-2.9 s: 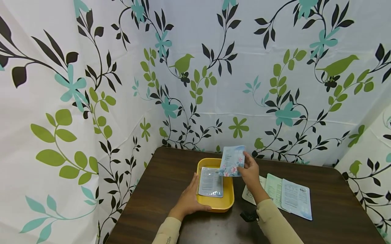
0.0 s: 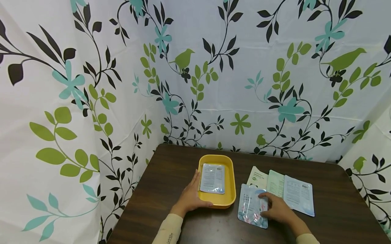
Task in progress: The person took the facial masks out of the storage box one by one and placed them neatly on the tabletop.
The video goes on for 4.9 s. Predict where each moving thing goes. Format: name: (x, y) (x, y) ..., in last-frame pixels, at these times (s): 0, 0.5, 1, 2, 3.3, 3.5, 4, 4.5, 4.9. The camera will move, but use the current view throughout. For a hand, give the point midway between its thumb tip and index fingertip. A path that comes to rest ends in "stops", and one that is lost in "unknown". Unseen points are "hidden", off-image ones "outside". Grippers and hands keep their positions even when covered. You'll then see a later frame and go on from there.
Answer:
right hand: (255, 205) (256, 204) (257, 190) (240, 146) (214, 164) (213, 166) (213, 167) (209, 172) (210, 173)

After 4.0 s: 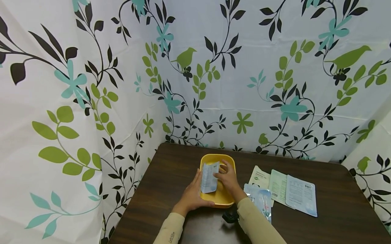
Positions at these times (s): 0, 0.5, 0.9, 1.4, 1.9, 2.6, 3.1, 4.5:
silvery blue facial mask packet: (210, 178) (210, 178) (211, 177) (212, 174) (217, 166) (241, 159) (257, 169) (278, 214)
right hand: (214, 166) (211, 171) (212, 172) (213, 170) (220, 163) (244, 156) (260, 164) (275, 208)

